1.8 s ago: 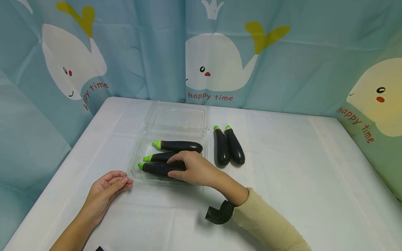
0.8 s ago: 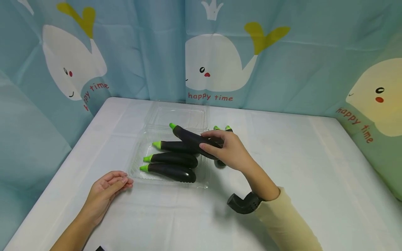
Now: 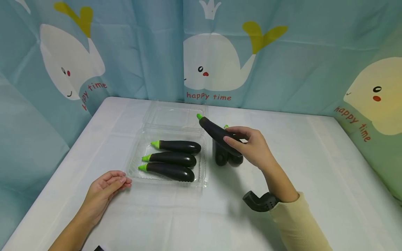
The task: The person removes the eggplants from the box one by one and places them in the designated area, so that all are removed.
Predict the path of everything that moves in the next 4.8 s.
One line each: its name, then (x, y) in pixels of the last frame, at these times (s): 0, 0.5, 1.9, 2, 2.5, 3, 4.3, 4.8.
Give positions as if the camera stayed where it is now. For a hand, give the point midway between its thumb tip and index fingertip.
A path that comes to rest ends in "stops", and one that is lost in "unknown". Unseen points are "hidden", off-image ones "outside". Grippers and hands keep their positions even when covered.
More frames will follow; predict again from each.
dark eggplant with green stem: (221, 136) (234, 134) (247, 140) (247, 140) (245, 144) (244, 144) hidden (244, 144)
right hand: (233, 135) (247, 133) (259, 136) (258, 137) (256, 141) (257, 142) (223, 128) (201, 138)

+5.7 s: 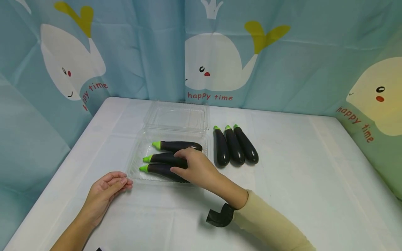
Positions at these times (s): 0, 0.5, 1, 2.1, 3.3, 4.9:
dark eggplant with green stem: (167, 172) (167, 171) (167, 170) (178, 151) (229, 135) (262, 138)
right hand: (181, 163) (177, 168) (178, 173) (191, 155) (242, 136) (275, 139)

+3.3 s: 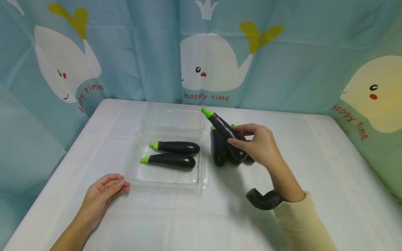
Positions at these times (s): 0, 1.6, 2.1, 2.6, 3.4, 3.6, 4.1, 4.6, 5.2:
dark eggplant with green stem: (225, 135) (258, 138) (256, 143) (254, 144) stops
right hand: (239, 136) (272, 138) (269, 143) (268, 144) (271, 138) (270, 128) (254, 120) (221, 134) (192, 153)

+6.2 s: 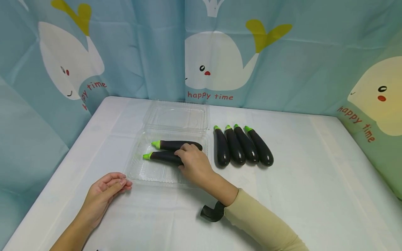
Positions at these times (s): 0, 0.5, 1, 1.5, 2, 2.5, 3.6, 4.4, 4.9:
dark eggplant with green stem: (171, 158) (169, 154) (175, 146) (187, 139) (199, 134) (214, 132) (244, 130) (265, 135) (273, 140)
right hand: (186, 161) (186, 157) (193, 151) (203, 145) (215, 141) (229, 139) (258, 138) (279, 141) (286, 144)

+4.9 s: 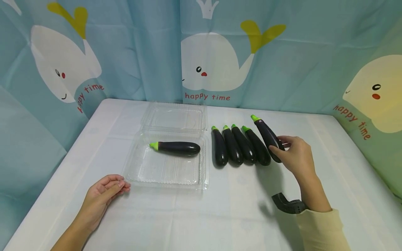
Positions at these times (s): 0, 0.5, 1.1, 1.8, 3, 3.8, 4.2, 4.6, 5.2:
right hand: (283, 143) (285, 144) (283, 147) (282, 146) (254, 129) (222, 136) (211, 140) (200, 145) (193, 149)

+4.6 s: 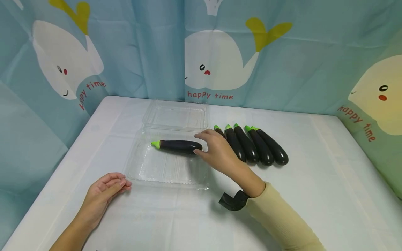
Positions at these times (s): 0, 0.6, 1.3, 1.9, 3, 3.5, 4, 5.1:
dark eggplant with green stem: (178, 146) (178, 146) (177, 147) (185, 132) (220, 123) (242, 123) (267, 126) hidden
right hand: (202, 144) (195, 148) (193, 148) (202, 138) (236, 130) (258, 129) (282, 130) unknown

